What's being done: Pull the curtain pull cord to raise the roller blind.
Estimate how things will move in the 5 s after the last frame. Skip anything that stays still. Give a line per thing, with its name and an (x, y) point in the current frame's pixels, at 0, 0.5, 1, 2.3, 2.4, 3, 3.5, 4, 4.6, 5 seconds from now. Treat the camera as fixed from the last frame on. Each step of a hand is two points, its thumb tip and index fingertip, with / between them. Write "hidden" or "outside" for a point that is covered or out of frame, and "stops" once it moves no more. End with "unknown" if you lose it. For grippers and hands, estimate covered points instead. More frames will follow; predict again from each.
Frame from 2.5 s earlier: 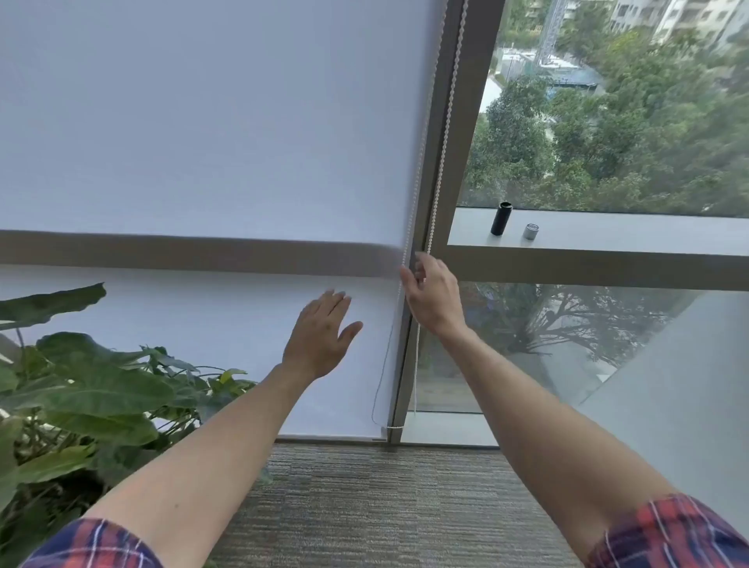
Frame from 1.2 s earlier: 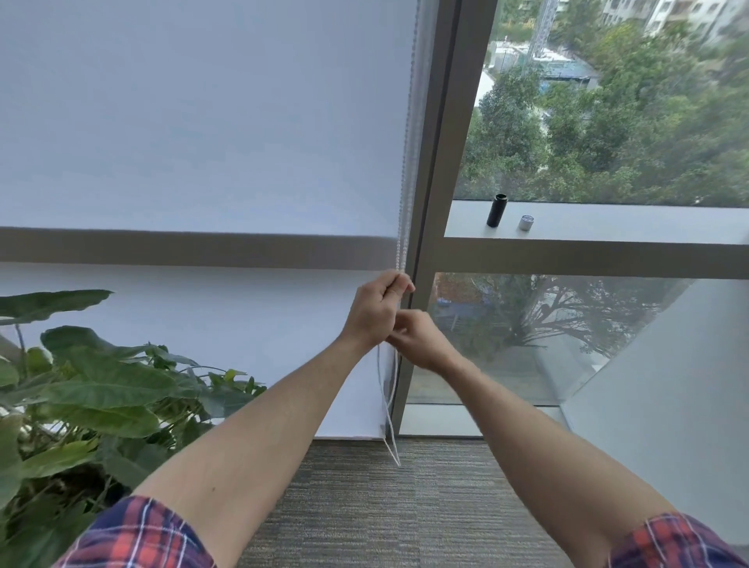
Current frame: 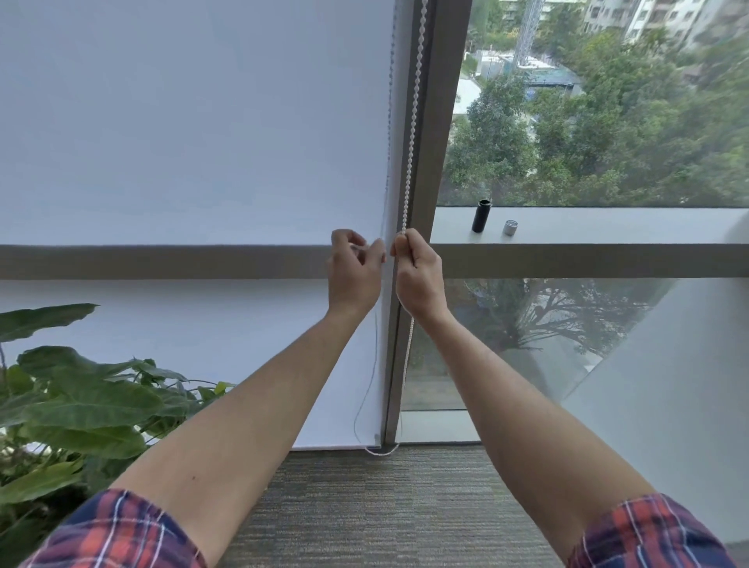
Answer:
white beaded pull cord: (401, 244) (409, 244) (407, 265) (401, 246) (393, 252) (409, 249) (400, 245) (402, 213) (413, 229) (411, 205)
white roller blind: (199, 211) (208, 226) (205, 234) (193, 216) (194, 216) (189, 213) (180, 204) (175, 194) (178, 181) (157, 176)
left hand: (376, 239)/(365, 246) (405, 200)/(425, 217) (407, 255)/(411, 279) (375, 251)/(400, 251) (379, 191)/(422, 208) (410, 211)/(425, 247) (402, 257)/(418, 288) (362, 165)/(402, 186) (417, 150)/(435, 182) (409, 166)/(424, 193)
right hand: (400, 242)/(397, 258) (401, 287)/(386, 293) (388, 323)/(381, 322) (401, 249)/(389, 272) (393, 265)/(382, 292) (436, 255)/(403, 274) (397, 122)/(381, 156) (400, 157)/(388, 196) (396, 272)/(387, 296) (427, 173)/(409, 168)

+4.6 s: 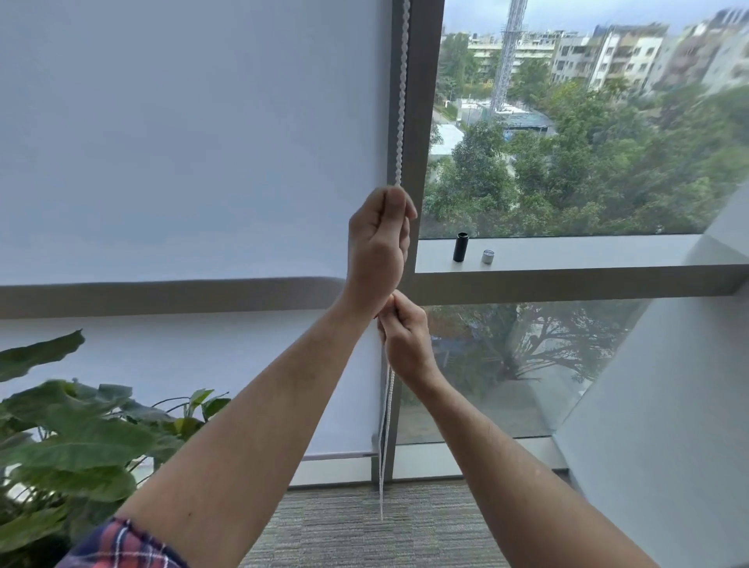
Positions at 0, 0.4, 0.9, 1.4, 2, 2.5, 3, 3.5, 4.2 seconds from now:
white beaded pull cord: (394, 258) (391, 237) (395, 243) (393, 217) (396, 260) (387, 241) (384, 264) (389, 260) (397, 245)
white roller blind: (193, 223) (178, 218) (172, 219) (165, 200) (175, 209) (181, 211) (182, 211) (184, 204) (192, 195)
left hand: (394, 193)/(410, 218) (388, 206)/(401, 228) (392, 260)/(404, 278) (370, 160)/(397, 181) (381, 167)/(397, 202) (381, 252)/(395, 278) (388, 300)/(395, 329) (382, 189)/(415, 199) (394, 255)/(408, 277)
right hand: (382, 297)/(374, 317) (403, 211)/(388, 207) (398, 122)/(384, 149) (392, 198)/(381, 226) (403, 263)/(379, 280) (393, 129)/(357, 137) (384, 197)/(374, 224) (381, 284)/(376, 305) (429, 185)/(389, 201)

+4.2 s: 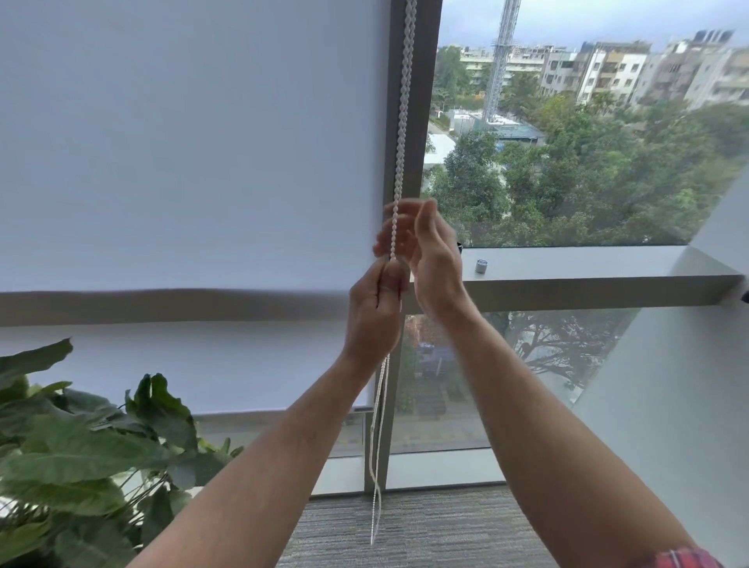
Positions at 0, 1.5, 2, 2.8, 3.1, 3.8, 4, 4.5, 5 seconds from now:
white beaded pull cord: (393, 255) (394, 265) (379, 277) (381, 274) (384, 265) (392, 259) (388, 251) (379, 197) (393, 169)
white roller blind: (191, 205) (191, 184) (198, 183) (192, 165) (189, 150) (177, 121) (168, 108) (140, 51) (130, 5)
left hand: (391, 266)/(405, 287) (398, 243)/(405, 278) (375, 310)/(383, 337) (362, 237)/(392, 248) (387, 206)/(406, 242) (395, 297)/(398, 333) (392, 299)/(393, 336) (354, 144)/(391, 162) (388, 79)/(410, 119)
right hand: (425, 197)/(386, 213) (380, 327)/(378, 350) (393, 238)/(363, 242) (377, 281)/(365, 301) (379, 324)/(374, 349) (413, 135)/(369, 145) (396, 121)/(378, 149) (371, 213)/(357, 239) (392, 241)/(366, 261)

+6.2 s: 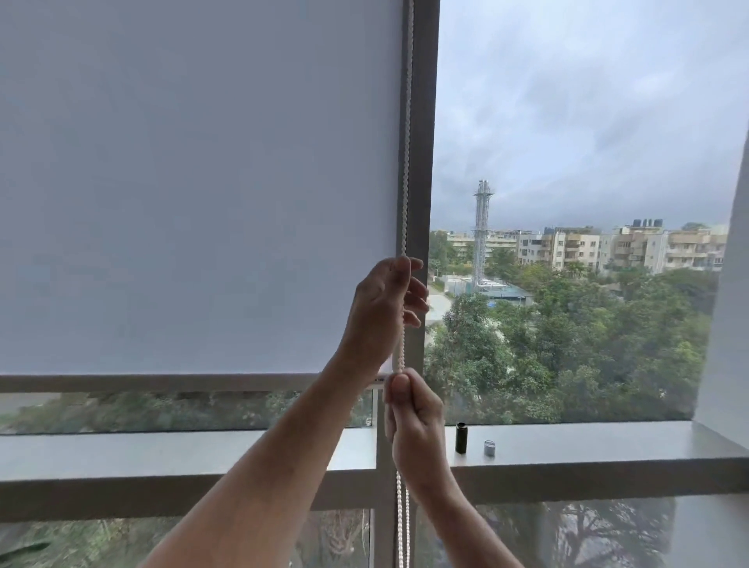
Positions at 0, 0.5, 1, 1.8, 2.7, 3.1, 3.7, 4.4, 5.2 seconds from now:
white beaded pull cord: (401, 316) (410, 291) (407, 291) (411, 231) (417, 221) (418, 209) (407, 208) (410, 168) (417, 81)
white roller blind: (199, 193) (198, 160) (200, 152) (204, 89) (179, 9) outside outside outside outside
left hand: (400, 257)/(423, 270) (412, 323)/(431, 355) (401, 359)/(423, 391) (408, 208)/(437, 244) (403, 343)/(426, 377) (420, 139)/(439, 161) (403, 230)/(430, 247) (392, 218)/(422, 244) (407, 38)/(436, 62)
right hand: (396, 370)/(391, 408) (436, 312)/(403, 323) (413, 220)/(397, 247) (448, 282)/(402, 294) (409, 240)/(391, 261) (406, 293)/(395, 322) (443, 209)/(402, 222) (415, 103)/(397, 132) (435, 132)/(390, 163)

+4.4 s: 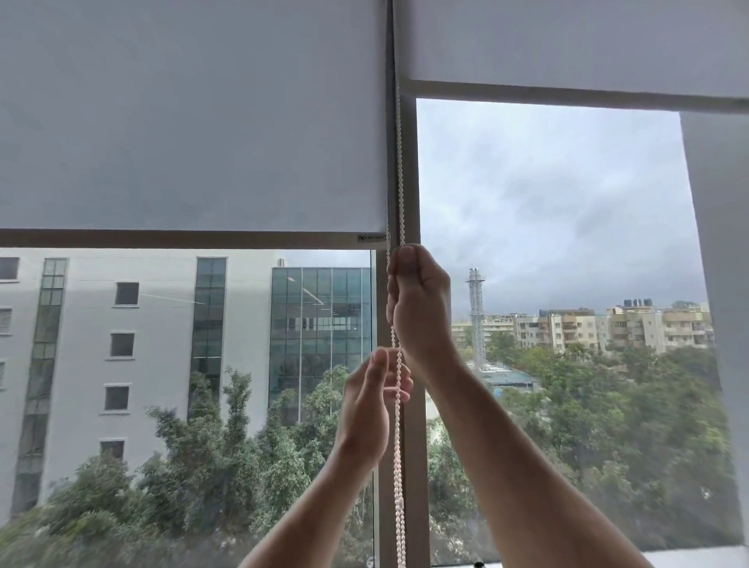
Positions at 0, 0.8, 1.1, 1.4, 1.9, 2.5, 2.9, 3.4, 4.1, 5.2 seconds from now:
white beaded pull cord: (398, 305) (400, 234) (400, 221) (396, 208) (390, 202) (389, 208) (392, 186) (398, 203) (395, 198) (389, 172)
white roller blind: (193, 123) (181, 46) (170, 19) outside outside outside outside outside outside outside
left hand: (384, 348)/(414, 370) (390, 204)/(415, 220) (395, 238)/(421, 256) (391, 236)/(415, 259) (371, 273)/(401, 304) (387, 133)/(414, 153) (390, 185)/(417, 212) (400, 246)/(422, 273) (395, 112)/(411, 145) (382, 205)/(401, 236)
right hand: (400, 250)/(385, 277) (419, 271)/(380, 295) (420, 155)/(386, 179) (400, 140)/(371, 149) (391, 201)/(374, 204) (387, 253)/(378, 283) (426, 211)/(386, 237) (400, 163)/(377, 151) (392, 239)/(381, 267) (386, 120)/(375, 115)

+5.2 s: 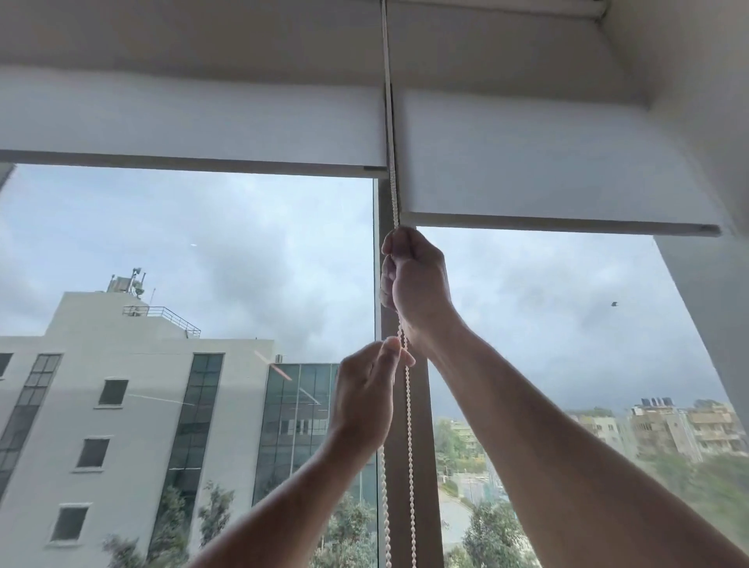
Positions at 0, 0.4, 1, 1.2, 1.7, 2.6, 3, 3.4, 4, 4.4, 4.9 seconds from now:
white beaded pull cord: (400, 305) (404, 266) (411, 262) (414, 274) (405, 270) (412, 254) (413, 262) (410, 251) (405, 266) (398, 333) (404, 487)
white roller blind: (192, 85) (198, 59) (182, 34) (172, 25) (170, 11) (179, 6) outside outside (192, 7) (234, 91) hidden
left hand: (394, 336)/(413, 365) (393, 192)/(418, 228) (407, 255)/(435, 279) (410, 292)/(428, 324) (398, 302)/(413, 350) (405, 243)/(435, 263) (405, 268)/(425, 297) (375, 245)/(398, 280) (403, 246)/(424, 256) (399, 316)/(413, 340) (404, 470)/(416, 488)
right hand: (396, 257)/(387, 257) (400, 270)/(393, 297) (447, 228)/(404, 265) (413, 214)/(390, 233) (406, 225)/(393, 240) (436, 193)/(401, 237) (414, 219)/(399, 202) (415, 194)/(399, 206) (409, 276)/(388, 295) (395, 347)/(384, 373) (385, 514)/(369, 496)

